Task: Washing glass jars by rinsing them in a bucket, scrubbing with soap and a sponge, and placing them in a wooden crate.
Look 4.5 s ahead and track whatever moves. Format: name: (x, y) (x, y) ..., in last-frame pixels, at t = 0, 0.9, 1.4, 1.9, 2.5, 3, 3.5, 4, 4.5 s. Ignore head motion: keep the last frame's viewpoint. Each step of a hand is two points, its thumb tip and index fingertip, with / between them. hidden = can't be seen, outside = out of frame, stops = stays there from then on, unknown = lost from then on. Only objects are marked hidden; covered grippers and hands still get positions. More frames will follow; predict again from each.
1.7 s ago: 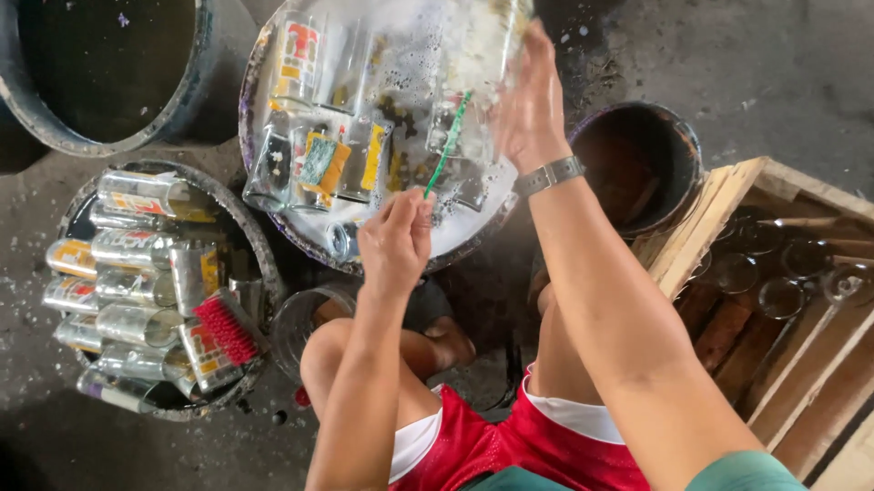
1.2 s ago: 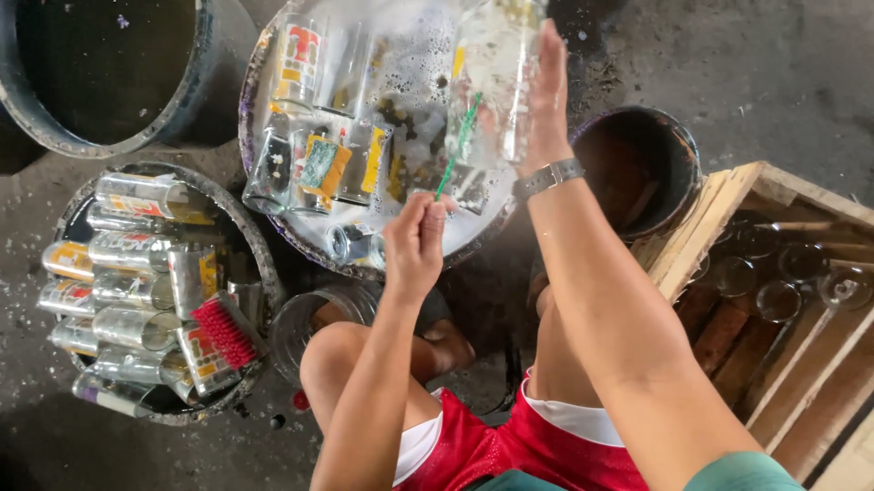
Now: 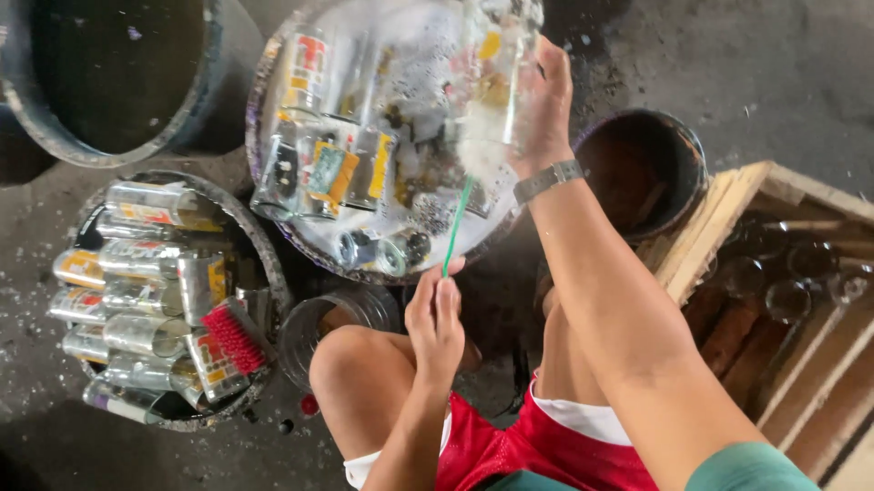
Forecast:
clear glass jar: (496, 87) (472, 96) (476, 82) (498, 84) (486, 82) (485, 76) (485, 90) (491, 83) (502, 81)
green-handled bottle brush: (468, 184) (478, 121) (483, 125) (494, 143) (497, 106) (494, 110) (494, 129) (488, 140) (494, 152)
left hand: (442, 276)/(460, 264) (452, 234)/(466, 214) (451, 237)/(473, 225) (461, 248)/(483, 233) (466, 225)/(491, 210) (462, 228)/(485, 216) (460, 247)/(482, 234) (457, 247)/(483, 233) (463, 263)/(486, 251)
right hand: (544, 45)/(505, 39) (511, 49)/(456, 34) (531, 36)/(449, 17) (554, 35)/(476, 27) (541, 30)/(473, 23) (535, 25)/(466, 19) (536, 41)/(465, 29) (555, 27)/(463, 44) (571, 34)/outside

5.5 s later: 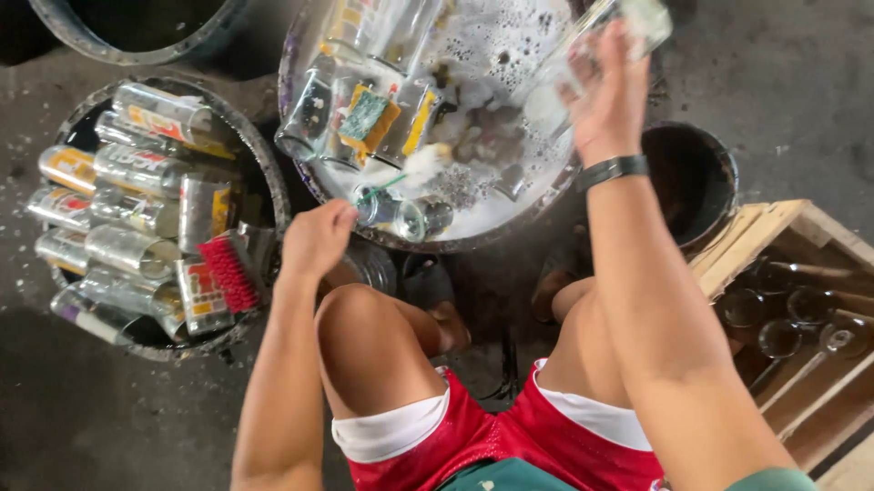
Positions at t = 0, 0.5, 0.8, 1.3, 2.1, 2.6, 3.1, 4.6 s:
clear glass jar: (593, 59) (577, 76) (585, 67) (569, 80) (556, 81) (527, 78) (496, 130) (502, 111)
green-handled bottle brush: (402, 176) (383, 190) stops
left hand: (353, 209)/(351, 224) (449, 116)/(447, 135) (480, 108)/(482, 124) (548, 18)/(549, 35) (566, 19)/(555, 25) (501, 42)/(533, 93) (507, 160)/(472, 123) (466, 88)/(505, 99)
right hand: (616, 23)/(619, 21) (578, 57)/(622, 57) (568, 64)/(619, 41) (558, 76)/(599, 58) (527, 85)/(575, 43) (503, 104)/(563, 43) (555, 109)/(548, 114) (527, 113)/(522, 103)

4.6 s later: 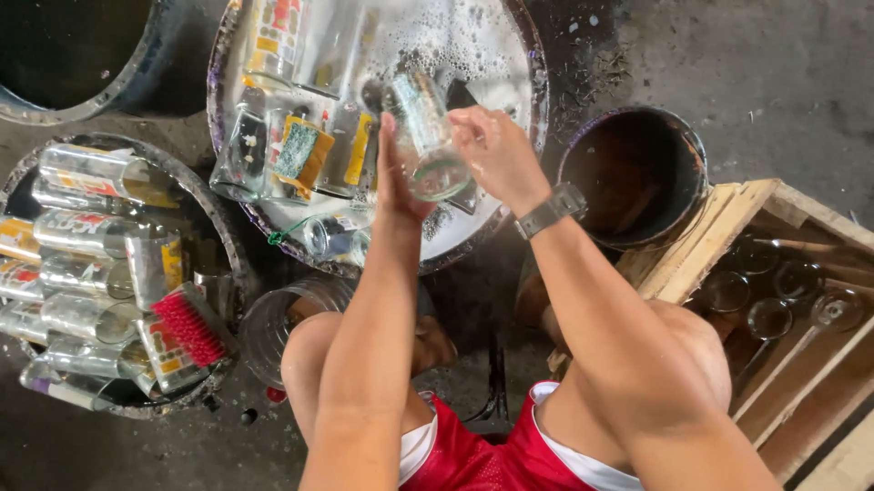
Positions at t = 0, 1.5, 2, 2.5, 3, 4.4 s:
clear glass jar: (426, 134) hidden hidden hidden (624, 174) (728, 206)
left hand: (378, 118)/(430, 118) (629, 157)/(600, 162) (595, 168)/(581, 172) (587, 189)/(577, 185) (655, 155)/(602, 162) (760, 158)/(708, 145)
right hand: (451, 133)/(447, 121) (605, 210)/(607, 207) (606, 209)/(607, 211) (593, 236)/(596, 236) (653, 171)/(636, 193) (708, 243)/(726, 230)

